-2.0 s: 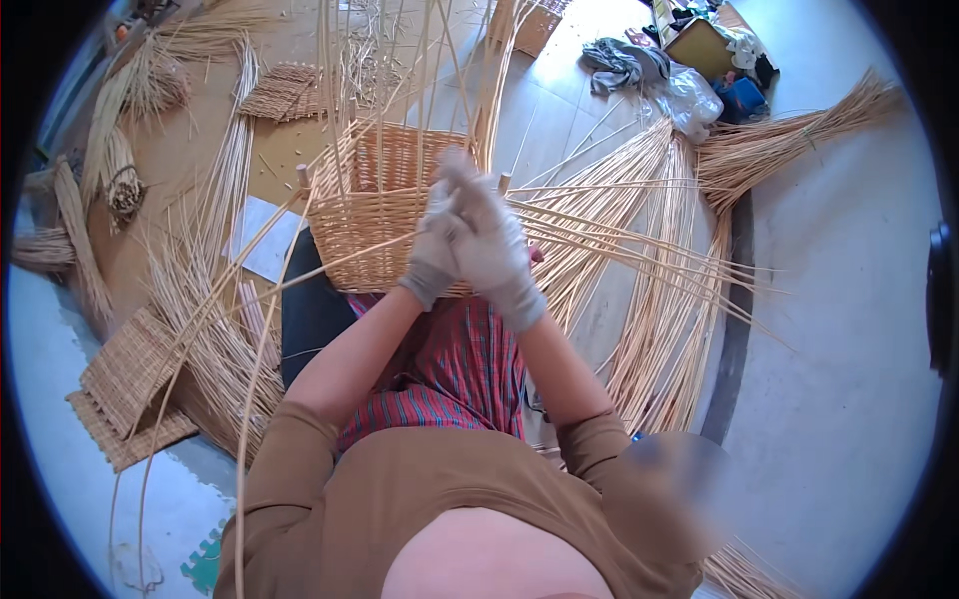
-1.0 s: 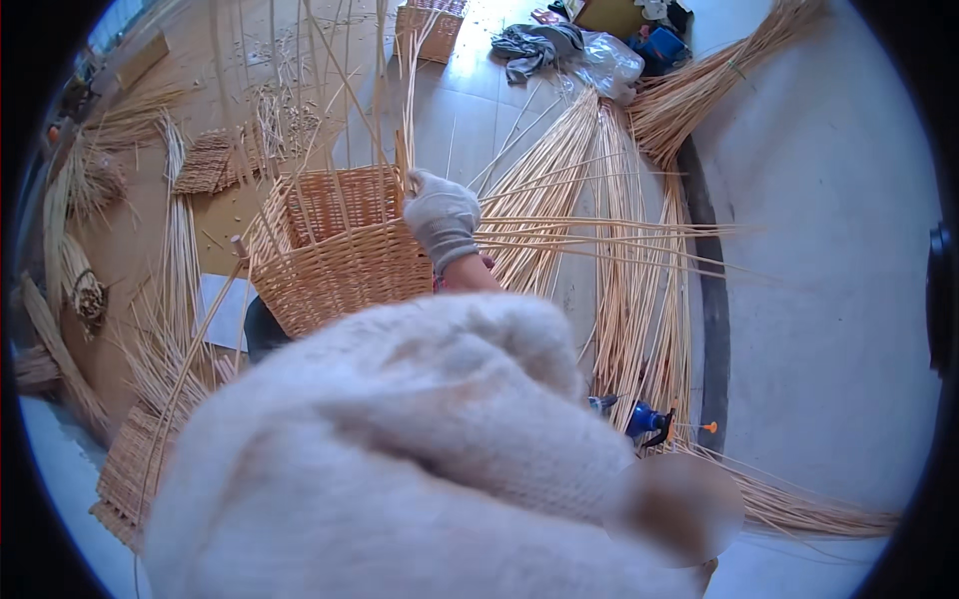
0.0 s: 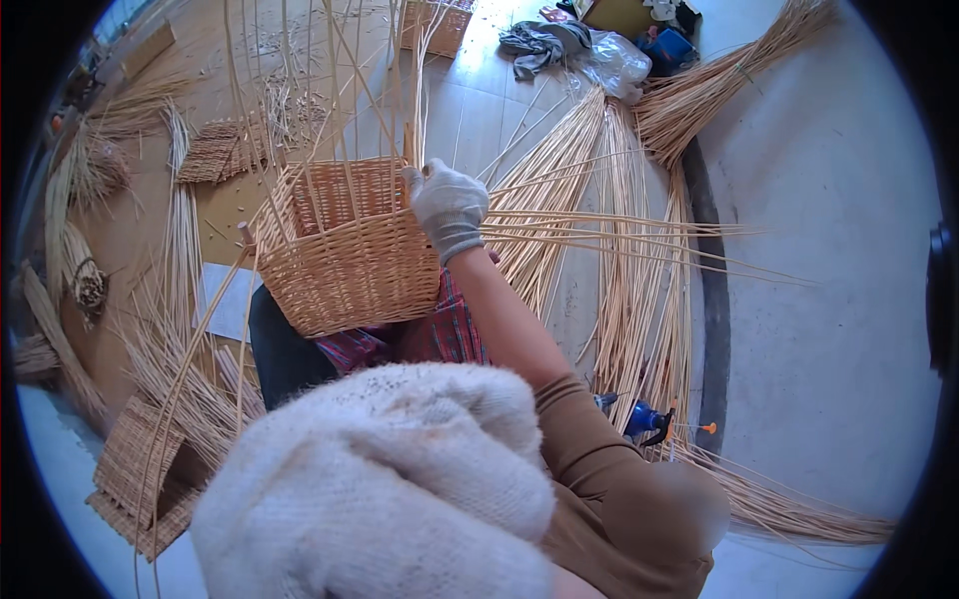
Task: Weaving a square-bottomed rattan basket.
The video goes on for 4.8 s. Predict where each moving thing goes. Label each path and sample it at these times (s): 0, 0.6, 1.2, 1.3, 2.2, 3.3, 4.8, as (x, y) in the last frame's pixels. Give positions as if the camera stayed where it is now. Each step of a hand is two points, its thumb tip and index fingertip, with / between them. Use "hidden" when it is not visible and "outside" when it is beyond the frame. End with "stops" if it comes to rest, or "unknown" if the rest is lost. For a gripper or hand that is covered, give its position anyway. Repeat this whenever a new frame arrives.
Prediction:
left hand: outside outside (397, 324)/(388, 355) (324, 292)/(319, 308) (273, 279)/(249, 248) (294, 255)/(276, 228) (376, 212)/(369, 198)
right hand: (405, 171)/(431, 178) (409, 168)/(433, 172) (431, 160)/(454, 137) (434, 176)/(452, 147) (252, 167)/(305, 158) (382, 210)/(379, 210) (455, 232)/(467, 211)

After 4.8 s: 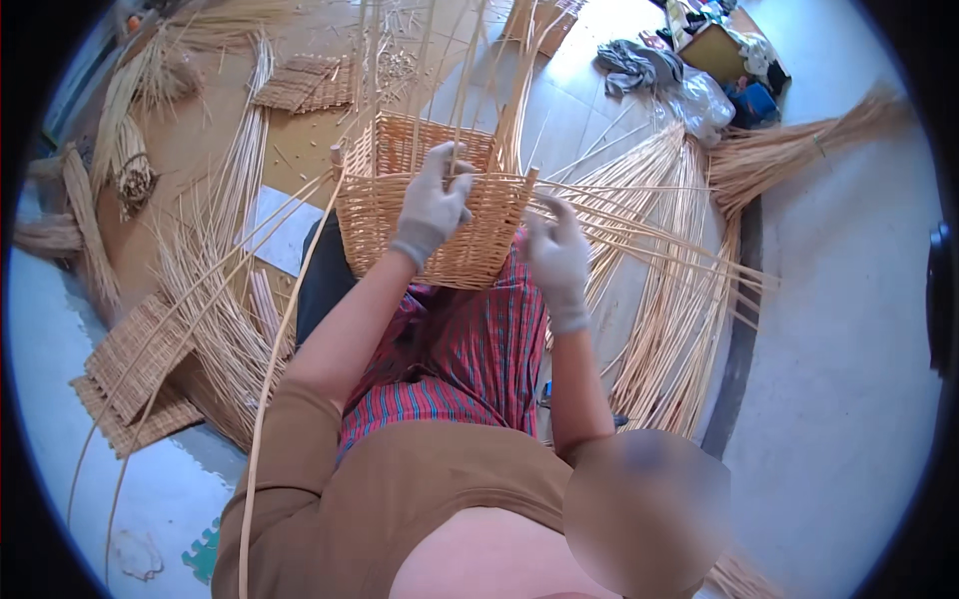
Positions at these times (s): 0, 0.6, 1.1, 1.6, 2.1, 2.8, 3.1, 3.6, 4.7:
left hand: (465, 178)/(460, 164) (340, 221)/(334, 204) (371, 196)/(364, 168) (370, 181)/(357, 161) (403, 175)/(401, 167) (471, 208)/(499, 170) (476, 229)/(498, 198) (397, 245)/(402, 233) (396, 224)/(403, 177)
right hand: (534, 219)/(548, 203) (343, 274)/(332, 242) (472, 215)/(468, 212) (452, 114)/(485, 76) (491, 186)/(499, 169) (564, 141)/(585, 118) (523, 184)/(535, 155) (477, 144)/(486, 131) (484, 162)/(492, 149)

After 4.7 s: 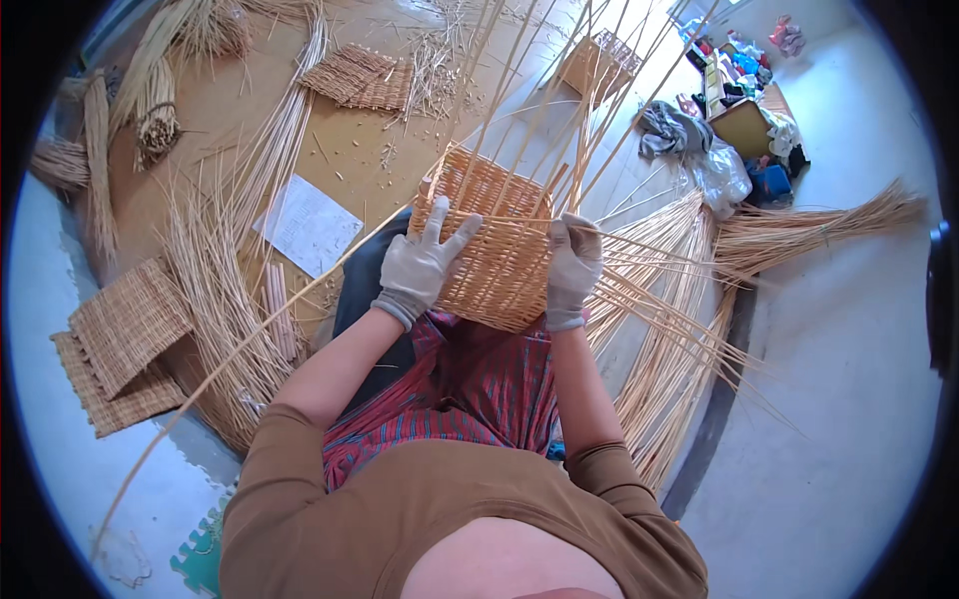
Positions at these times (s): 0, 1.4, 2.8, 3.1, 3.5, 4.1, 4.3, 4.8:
left hand: (453, 258)/(475, 217) (427, 228)/(405, 186) (504, 210)/(485, 220) (533, 255)/(564, 224) (548, 266)/(574, 244) (597, 216)/(609, 201) (590, 240)/(606, 217) (425, 195)/(419, 181)
right hand: (556, 221)/(565, 211) (348, 290)/(320, 273) (563, 181)/(580, 150) (603, 244)/(620, 231) (639, 273)/(657, 254) (567, 230)/(594, 218) (568, 227)/(583, 223) (448, 148)/(495, 146)

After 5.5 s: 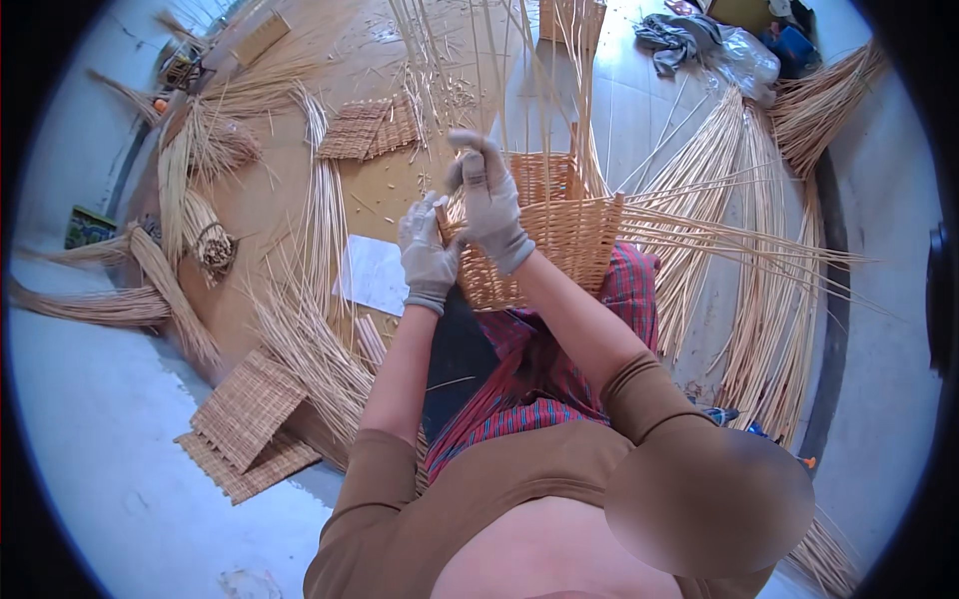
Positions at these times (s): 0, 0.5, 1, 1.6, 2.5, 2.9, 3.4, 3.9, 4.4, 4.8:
square woven rattan basket with long loose strands: (532, 232) (527, 225) (523, 228) (517, 222) (466, 185) (472, 258) (514, 237) (528, 242) (520, 243) (528, 236)
left hand: (472, 230)/(441, 199) (472, 214)/(458, 200) (517, 220)/(509, 185) (605, 228)/(606, 191) (307, 225)/(328, 196) (283, 283)/(271, 286) (368, 202)/(389, 183) (546, 268)/(525, 227) (575, 255)/(551, 213) (567, 274)/(564, 226)
right hand: (465, 167)/(461, 153) (562, 201)/(549, 197) (609, 181)/(611, 171) (707, 285)/(704, 269) (635, 136)/(635, 127) (519, 171)/(516, 119) (602, 241)/(619, 208) (607, 239)/(638, 206) (576, 228)/(594, 208) (603, 235)/(606, 224)

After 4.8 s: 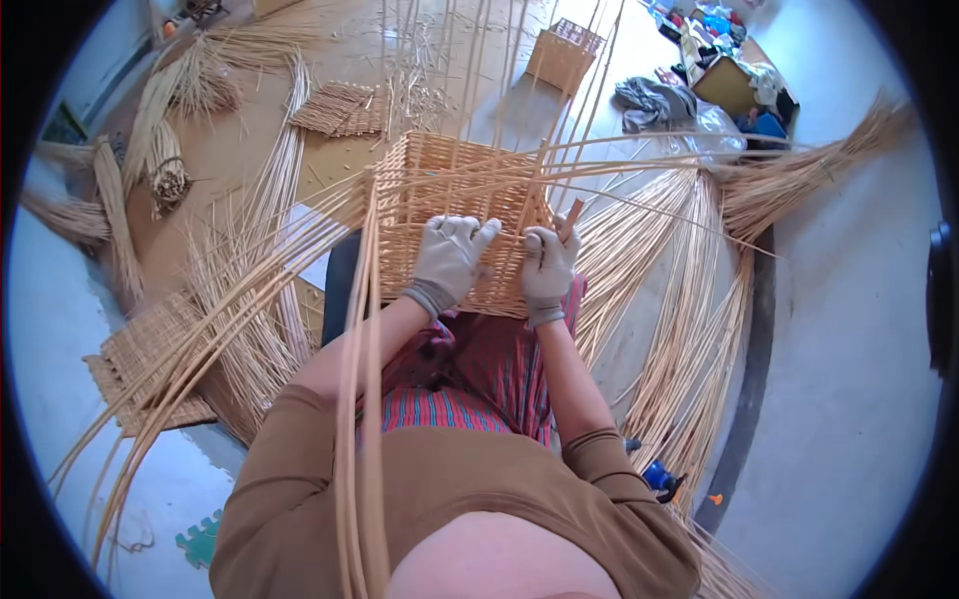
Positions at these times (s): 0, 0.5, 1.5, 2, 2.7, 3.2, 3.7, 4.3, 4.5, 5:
left hand: (488, 266)/(495, 220) (380, 238)/(370, 220) (425, 216)/(421, 217) (430, 224)/(425, 221) (434, 229)/(427, 223) (440, 212)/(425, 189) (440, 209)/(427, 225) (493, 215)/(489, 201) (496, 216)/(487, 233) (505, 228)/(497, 233)
right hand: (528, 235)/(533, 228) (486, 186)/(487, 187) (385, 301)/(394, 247) (398, 282)/(388, 257) (367, 96)/(380, 79) (537, 238)/(545, 219) (463, 140)/(472, 98) (570, 243)/(577, 244) (534, 168)/(557, 132) (594, 238)/(593, 237)

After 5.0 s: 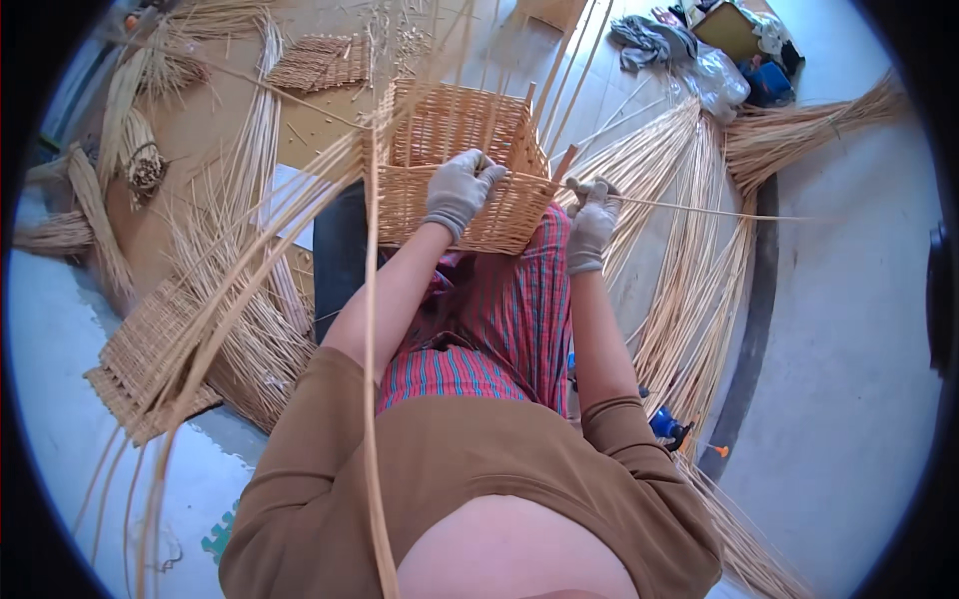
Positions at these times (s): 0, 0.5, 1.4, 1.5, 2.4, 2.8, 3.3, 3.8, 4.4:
left hand: (505, 172)/(496, 178) (348, 214)/(343, 203) (319, 215)/(327, 186) (341, 225)/(340, 199) (406, 150)/(369, 141) (395, 184)/(393, 172) (461, 164)/(453, 172) (457, 121)/(446, 107) (517, 163)/(511, 158)
right hand: (600, 181)/(599, 179) (391, 275)/(383, 264) (542, 140)/(508, 157) (525, 151)/(501, 164) (403, 48)/outside (546, 196)/(545, 195) (520, 121)/(531, 90) (591, 173)/(590, 177) (619, 97)/(631, 80)

